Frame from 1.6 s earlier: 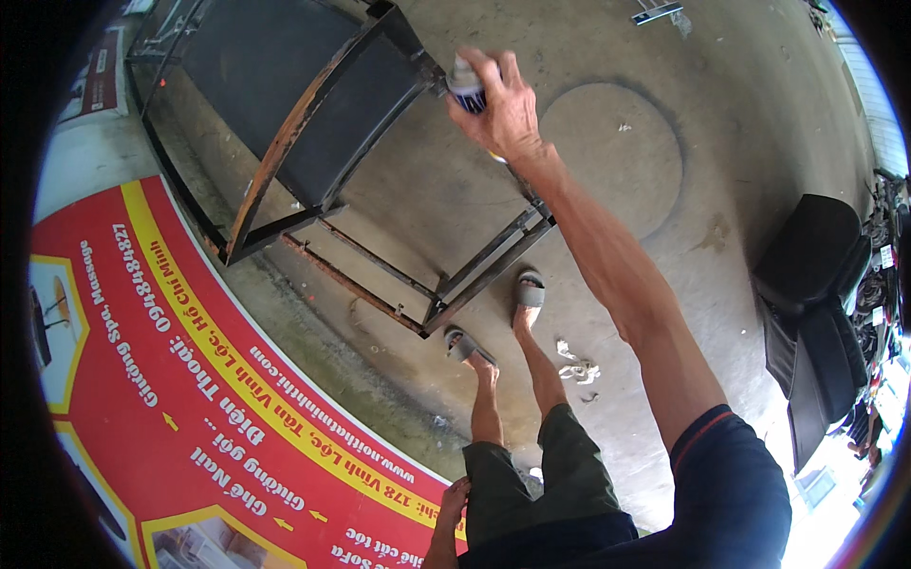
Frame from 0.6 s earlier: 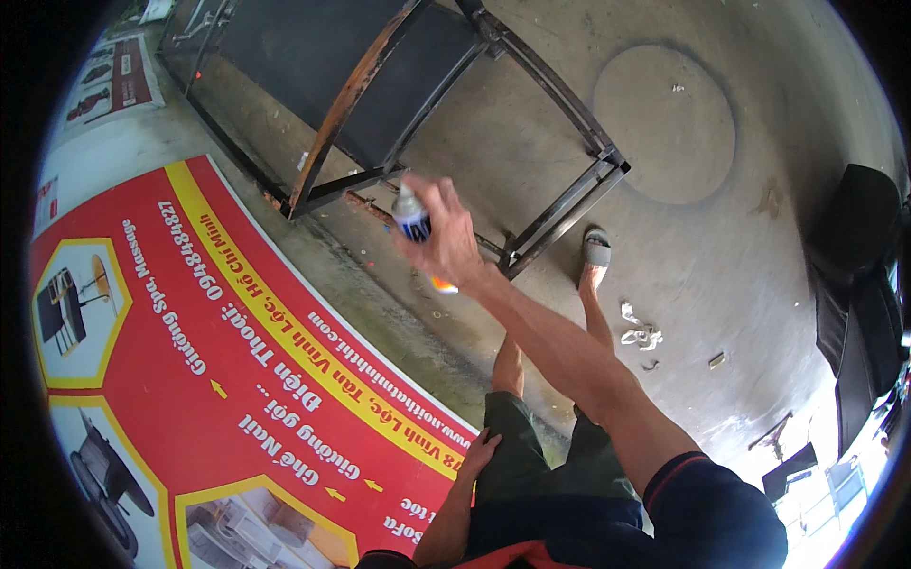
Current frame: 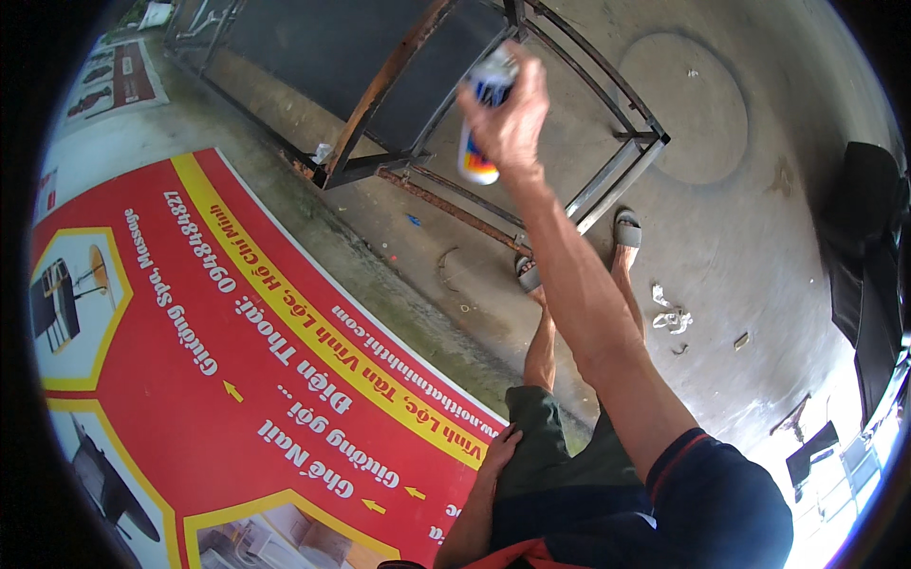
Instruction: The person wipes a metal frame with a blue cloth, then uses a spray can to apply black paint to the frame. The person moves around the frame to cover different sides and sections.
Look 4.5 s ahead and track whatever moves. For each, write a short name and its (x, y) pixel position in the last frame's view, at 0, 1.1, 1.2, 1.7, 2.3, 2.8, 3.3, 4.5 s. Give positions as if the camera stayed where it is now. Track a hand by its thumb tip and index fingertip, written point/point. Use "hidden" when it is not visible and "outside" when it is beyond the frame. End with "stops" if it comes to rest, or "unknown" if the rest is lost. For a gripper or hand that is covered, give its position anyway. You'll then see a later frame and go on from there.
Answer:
spray paint can: (485, 118) (458, 207) (474, 161) (450, 194) (460, 160) (437, 190) (449, 170) (528, 58)
left hand: (522, 431)/(514, 426) (515, 433)/(508, 428) (516, 433)/(508, 428) (523, 433)/(514, 426) (521, 435)/(514, 428) (520, 433)/(513, 427) (524, 433)/(517, 426) (540, 431)/(530, 424)
right hand: (460, 92)/(503, 53) (435, 180)/(456, 136) (453, 137)/(485, 95) (424, 173)/(454, 127) (437, 138)/(484, 102) (418, 166)/(444, 123) (427, 145)/(458, 102) (507, 24)/outside

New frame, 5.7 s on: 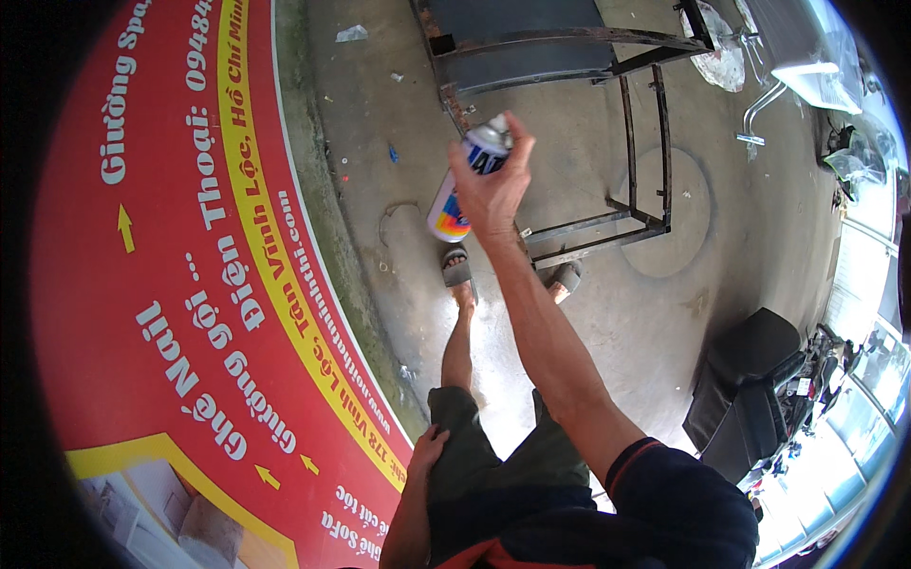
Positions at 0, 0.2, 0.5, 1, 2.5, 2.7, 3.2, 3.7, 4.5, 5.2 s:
spray paint can: (468, 181) (472, 171) (513, 157) (524, 351) (582, 402) (573, 409) (564, 423) (584, 421) (604, 366) (610, 325)
left hand: (448, 432)/(437, 424) (448, 433)/(436, 424) (451, 432)/(441, 424) (445, 415)/(434, 405) (499, 328)/(484, 320) (499, 328)/(487, 319) (492, 301)/(485, 287) (489, 306)/(479, 297) (515, 487)/(498, 480) (478, 434)/(465, 430)
right hand: (462, 147)/(508, 118) (465, 135)/(514, 109) (510, 116)/(569, 102) (501, 338)/(522, 294) (588, 385)/(601, 381) (582, 391)/(595, 389) (577, 405)/(599, 403) (597, 402)/(622, 392) (609, 349)/(620, 346) (613, 311)/(627, 308)

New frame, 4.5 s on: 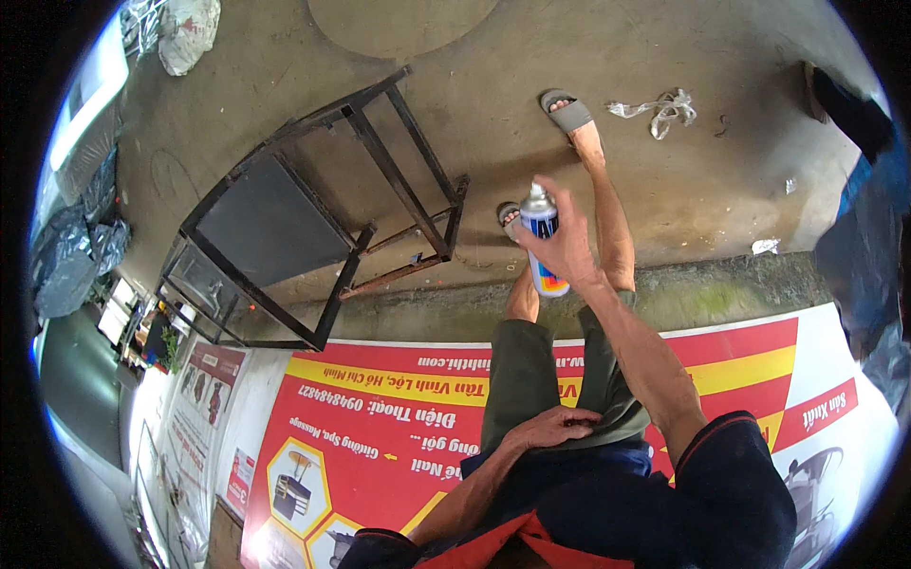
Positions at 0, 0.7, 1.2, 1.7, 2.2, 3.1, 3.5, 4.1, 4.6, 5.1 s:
spray paint can: (544, 242) (493, 205) (506, 184) (472, 121) (484, 132) (456, 82) (435, 123) (431, 90) (437, 73) (463, 112)
left hand: (589, 430)/(599, 416) (575, 375)/(577, 371) (567, 365)/(569, 361) (571, 362)/(574, 359) (638, 317)/(603, 290) (646, 309)/(616, 279) (647, 307)/(615, 280) (650, 296)/(617, 273) (657, 290)/(621, 269) (650, 293)/(616, 270)
right hand: (520, 226)/(539, 177) (472, 199)/(479, 153) (485, 175)/(491, 137) (453, 116)/(457, 80) (465, 125)/(467, 93) (435, 81)/(439, 44) (428, 136)/(416, 97) (414, 99)/(393, 65) (422, 79)/(398, 50) (447, 115)/(438, 81)

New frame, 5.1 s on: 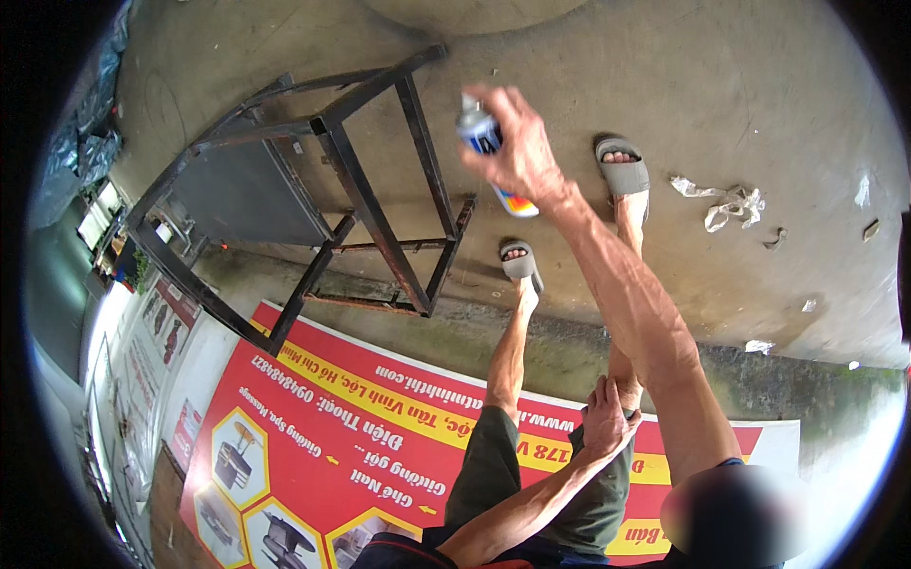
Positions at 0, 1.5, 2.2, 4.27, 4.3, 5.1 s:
spray paint can: (495, 156) (510, 256) (515, 258) (495, 369) (496, 369) (589, 356)
left hand: (636, 410)/(611, 375) (591, 429)/(579, 399) (610, 441)/(588, 396) (580, 451)/(572, 428) (580, 451)/(572, 428) (344, 225)/(358, 214)
right hand: (471, 151)/(473, 98) (495, 255)/(495, 219) (502, 256)/(495, 218) (478, 358)/(469, 329) (479, 361)/(469, 332) (573, 337)/(608, 297)

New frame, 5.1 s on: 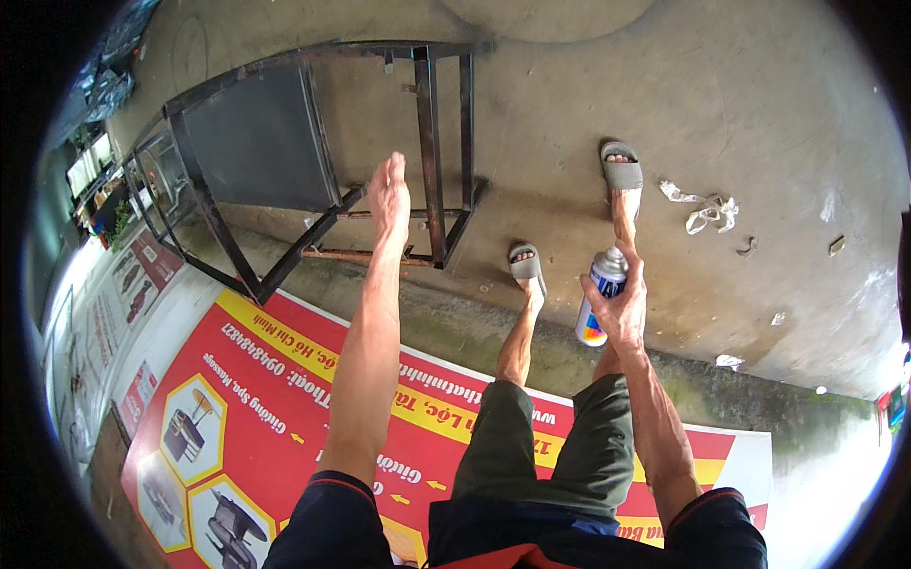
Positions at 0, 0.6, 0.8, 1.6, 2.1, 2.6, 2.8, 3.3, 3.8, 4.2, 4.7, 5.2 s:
spray paint can: (601, 299) (626, 316) (633, 324) (617, 325) (464, 383) (427, 399) (433, 404) (356, 374) (380, 359) (413, 307) (437, 258) (462, 223)
left hand: (395, 155)/(401, 157) (396, 122)/(413, 139) (399, 114)/(412, 132) (423, 236)/(407, 223) (391, 333)/(392, 322) (338, 345)/(344, 343) (326, 338)/(326, 326) (284, 317)/(286, 294) (296, 383)/(310, 373) (329, 345)/(338, 314) (340, 336)/(343, 307) (347, 341)/(350, 314)
right hand: (587, 281)/(619, 245) (614, 297)/(648, 262) (625, 304)/(658, 269) (607, 293)/(646, 243) (457, 353)/(492, 321) (420, 381)/(472, 362) (438, 386)/(493, 380) (365, 358)/(406, 364) (387, 343)/(425, 354) (414, 289)/(452, 302) (441, 239)/(478, 253) (462, 208)/(498, 212)

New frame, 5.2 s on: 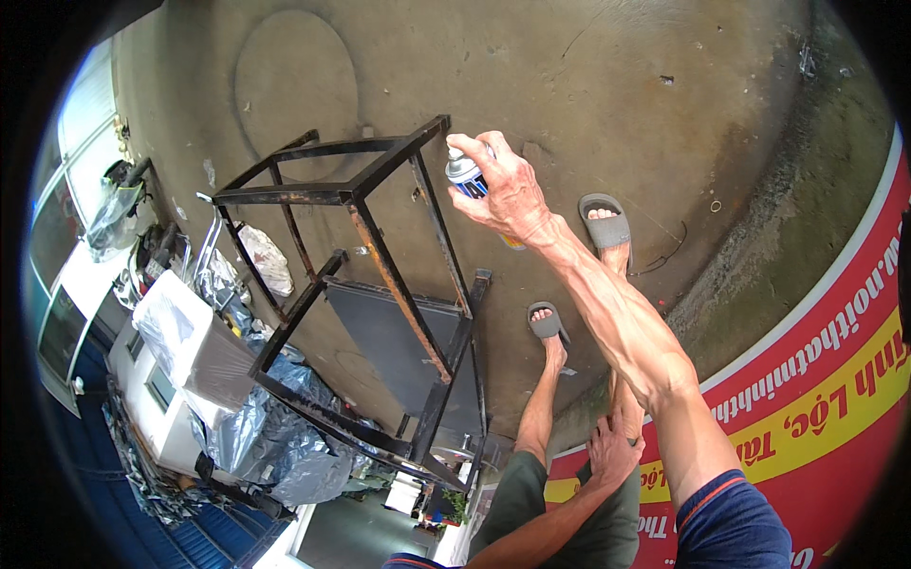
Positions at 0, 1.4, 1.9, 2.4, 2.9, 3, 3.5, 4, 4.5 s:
spray paint can: (481, 193) (489, 190) (501, 192) (495, 206) (502, 184) (500, 195) (503, 193) (512, 207) (566, 281)
left hand: (640, 438)/(616, 408) (617, 447)/(607, 418) (615, 441)/(607, 412) (623, 446)/(611, 425) (620, 448)/(610, 428) (620, 448)/(610, 427) (619, 448)/(610, 427) (619, 449)/(608, 426) (597, 438)/(586, 418)
right hand: (461, 188)/(458, 138) (471, 195)/(470, 154) (479, 185)/(486, 143) (474, 183)/(495, 148) (482, 163)/(510, 130) (477, 172)/(501, 137) (483, 169)/(508, 135) (493, 182)/(525, 145) (545, 262)/(577, 220)

